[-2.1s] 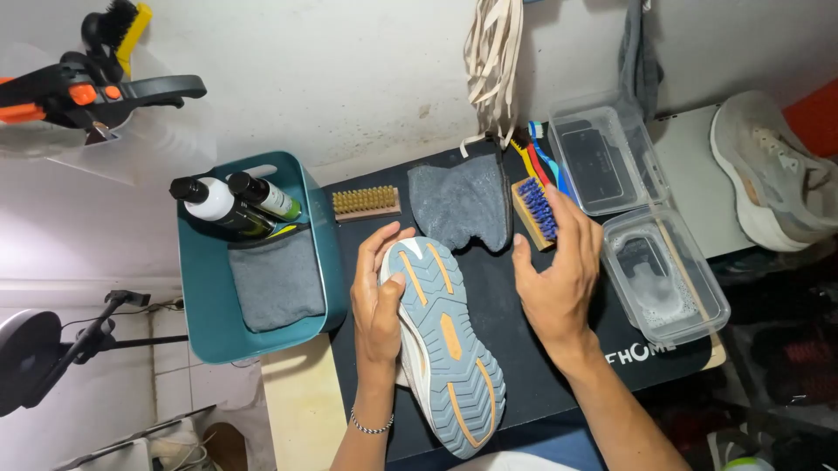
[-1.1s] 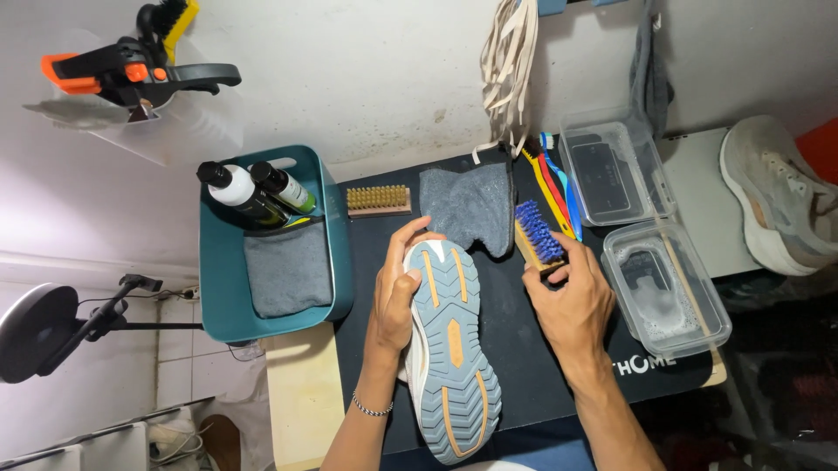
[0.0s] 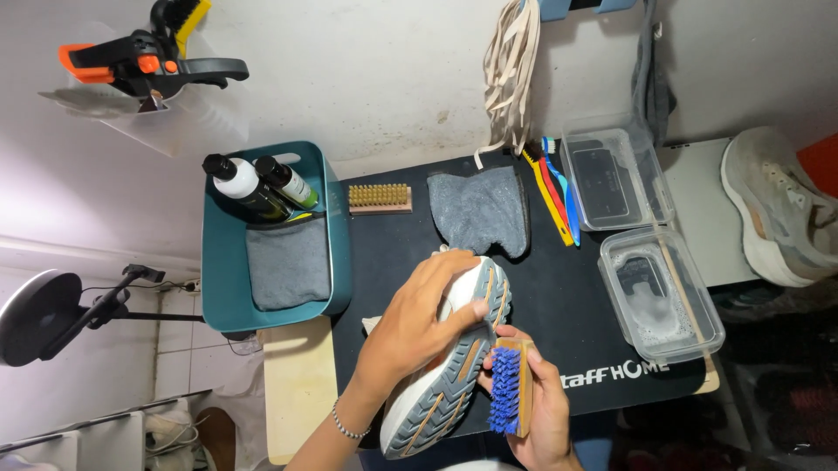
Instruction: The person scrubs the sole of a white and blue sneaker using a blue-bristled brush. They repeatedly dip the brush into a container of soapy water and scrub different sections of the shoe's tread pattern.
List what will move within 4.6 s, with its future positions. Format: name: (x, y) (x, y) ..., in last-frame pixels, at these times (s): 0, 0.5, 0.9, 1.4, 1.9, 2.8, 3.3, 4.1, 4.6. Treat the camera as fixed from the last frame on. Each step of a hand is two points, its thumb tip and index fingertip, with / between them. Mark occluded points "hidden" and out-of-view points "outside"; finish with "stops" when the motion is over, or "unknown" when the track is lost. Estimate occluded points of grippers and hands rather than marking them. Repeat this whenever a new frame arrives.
white and blue sneaker: (448, 361) (446, 327) (423, 312) (433, 309) (434, 309) (448, 317) (439, 303) (437, 309) (447, 315)
blue-bristled wooden brush: (509, 389) (493, 408) (565, 351) (671, 283) (673, 283) (688, 306) (508, 297) (518, 255) (548, 285)
left hand: (483, 302)/(479, 264) (442, 338)/(457, 286) (458, 348)/(424, 273) (433, 339)/(412, 281) (433, 335)/(409, 281) (469, 353)/(429, 279) (481, 340)/(452, 268) (483, 335)/(450, 272) (463, 345)/(430, 275)
right hand: (532, 349)/(499, 331) (515, 365)/(476, 351) (593, 325)/(579, 295) (658, 292)/(690, 246) (665, 290)/(701, 249) (696, 309)/(747, 256) (506, 286)/(522, 258) (528, 237)/(532, 220) (561, 266)/(557, 241)

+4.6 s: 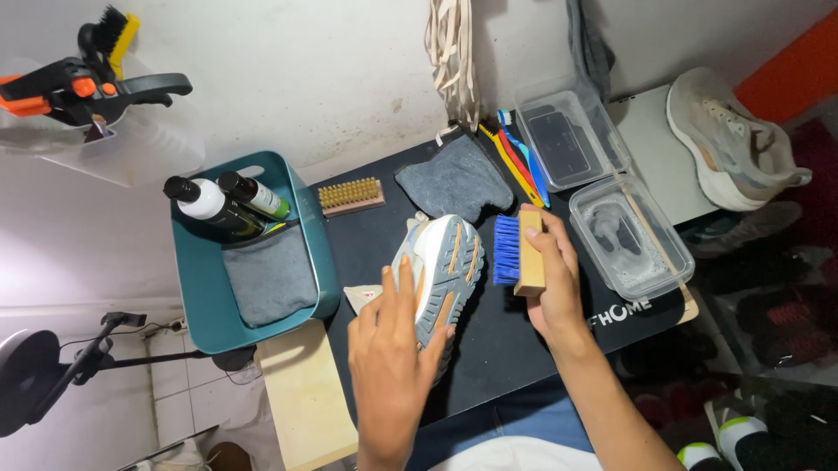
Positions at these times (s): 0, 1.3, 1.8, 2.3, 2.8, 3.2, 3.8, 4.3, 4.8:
white and blue sneaker: (429, 298) (446, 305) (448, 314) (444, 320) (443, 323) (448, 320) (451, 319) (438, 316) (442, 319)
blue-bristled wooden brush: (520, 253) (471, 213) (474, 253) (476, 273) (472, 263) (452, 223) (449, 218) (510, 277) (663, 227)
left hand: (450, 325)/(405, 263) (445, 210)/(459, 221) (432, 224)/(446, 227) (429, 227)/(443, 231) (429, 228)/(440, 230) (424, 222)/(435, 228) (426, 221)/(437, 231) (416, 237)/(417, 225) (423, 243)/(428, 225)
right hand: (528, 232)/(521, 210) (471, 191)/(466, 180) (470, 231)/(461, 220) (473, 254)/(465, 239) (469, 241)/(463, 228) (450, 199)/(445, 184) (440, 192)/(436, 178) (512, 254)/(497, 233) (651, 212)/(671, 203)

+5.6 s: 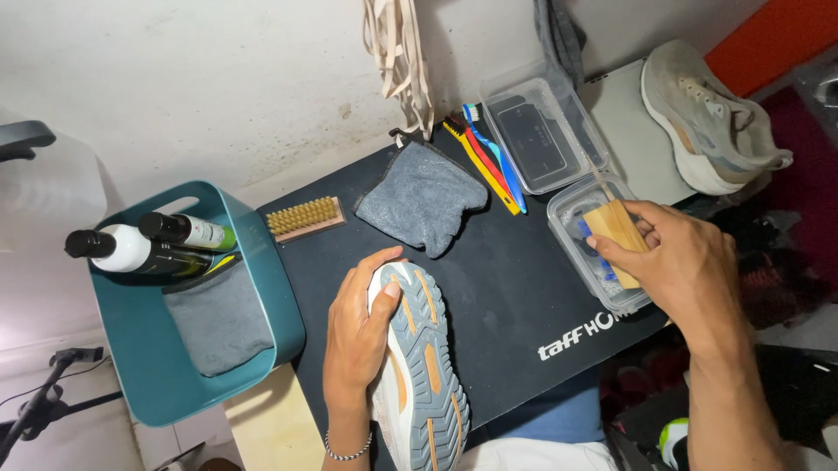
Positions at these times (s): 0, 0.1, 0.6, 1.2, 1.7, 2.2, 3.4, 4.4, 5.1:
blue-bristled wooden brush: (613, 245) (607, 246) (567, 264) (437, 261) (425, 257) (441, 282) (447, 304) (423, 264) (450, 292)
left hand: (391, 281)/(402, 253) (391, 281)/(402, 253) (404, 293)/(403, 251) (394, 288)/(394, 251) (391, 293)/(390, 262) (396, 294)/(386, 255) (396, 293)/(382, 269) stops
right hand: (591, 245)/(618, 210) (587, 247)/(610, 215) (567, 249)/(565, 210) (425, 246)/(422, 223) (408, 240)/(403, 228) (426, 266)/(423, 237) (433, 288)/(420, 268) (413, 246)/(404, 230) (441, 277)/(436, 243)

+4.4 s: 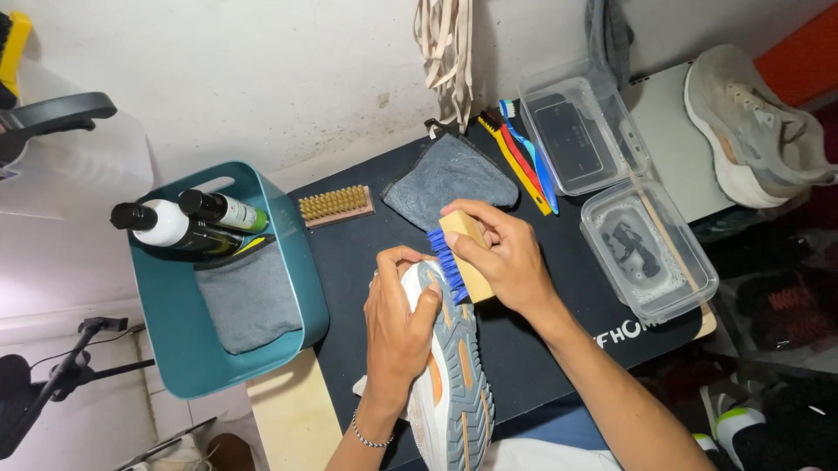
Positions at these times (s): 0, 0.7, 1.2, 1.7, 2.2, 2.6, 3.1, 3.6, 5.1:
blue-bristled wooden brush: (460, 259) (485, 289) (499, 318) (491, 311) (459, 264) (488, 320) (485, 290) (663, 269) (693, 243)
left hand: (430, 286)/(421, 264) (435, 289)/(419, 265) (429, 294)/(420, 271) (426, 295)/(416, 274) (433, 295)/(417, 273) (434, 291)/(414, 272) (436, 290)/(416, 272) (428, 295)/(410, 275) (430, 295)/(412, 279)
right hand: (451, 240)/(442, 223) (478, 273)/(474, 238) (490, 303)/(483, 281) (479, 296)/(474, 276) (448, 241)/(441, 229) (477, 302)/(468, 283) (469, 274)/(456, 260) (657, 252)/(693, 216) (669, 232)/(728, 194)

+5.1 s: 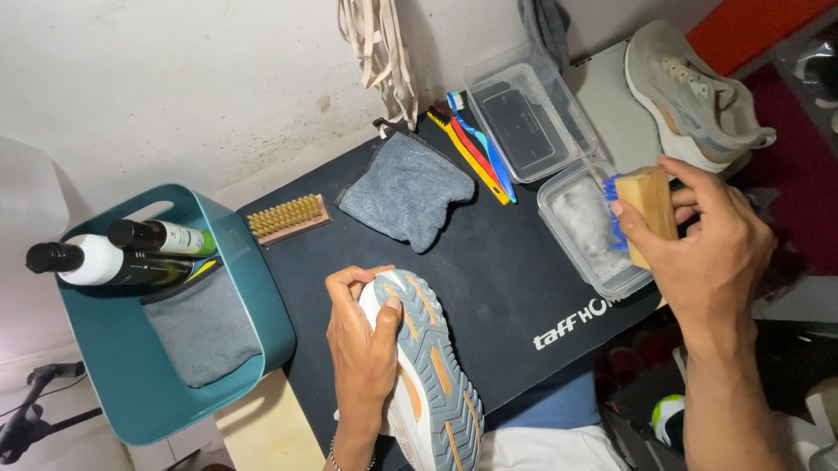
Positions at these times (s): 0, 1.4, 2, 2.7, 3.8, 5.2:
white and blue sneaker: (427, 372) (426, 375) (422, 390) (416, 402) (404, 393) (408, 397)
blue-bristled wooden brush: (642, 215) (426, 290) (424, 302) (416, 339) (405, 295) (420, 332)
left hand: (390, 300)/(371, 285) (428, 328)/(395, 264) (439, 363)/(376, 293) (394, 418)/(360, 300) (339, 332)/(366, 301) (339, 320)/(362, 305)
right hand: (619, 206)/(668, 163) (421, 292)/(413, 267) (414, 314)/(415, 283) (412, 376)/(410, 342) (398, 302)/(397, 275) (416, 348)/(419, 322)

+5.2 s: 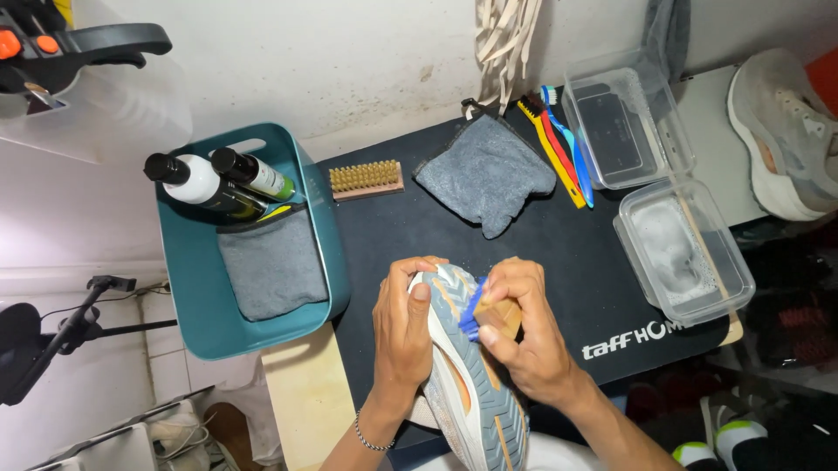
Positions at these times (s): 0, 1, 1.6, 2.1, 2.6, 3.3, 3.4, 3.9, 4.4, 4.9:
white and blue sneaker: (469, 372) (443, 368) (452, 361) (440, 350) (444, 334) (469, 336) (473, 334) (469, 336) stops
blue-bristled wooden brush: (490, 311) (473, 341) (479, 300) (473, 298) (464, 303) (487, 254) (488, 256) (475, 286) (476, 305) (476, 305)
left hand: (418, 282)/(434, 275) (426, 288)/(428, 277) (418, 267)/(420, 255) (437, 237)/(461, 250) (405, 219)/(462, 223) (407, 226)/(460, 231) (407, 225)/(461, 229) (414, 218)/(466, 228) (406, 216)/(463, 236) (406, 219)/(464, 228)
right hand: (484, 326)/(489, 302) (464, 389)/(469, 361) (468, 334)/(477, 301) (466, 330)/(478, 302) (437, 338)/(446, 318) (468, 264)/(481, 246) (466, 273)/(480, 251) (445, 314)/(459, 289) (453, 342)/(463, 322) (442, 350)/(451, 328)

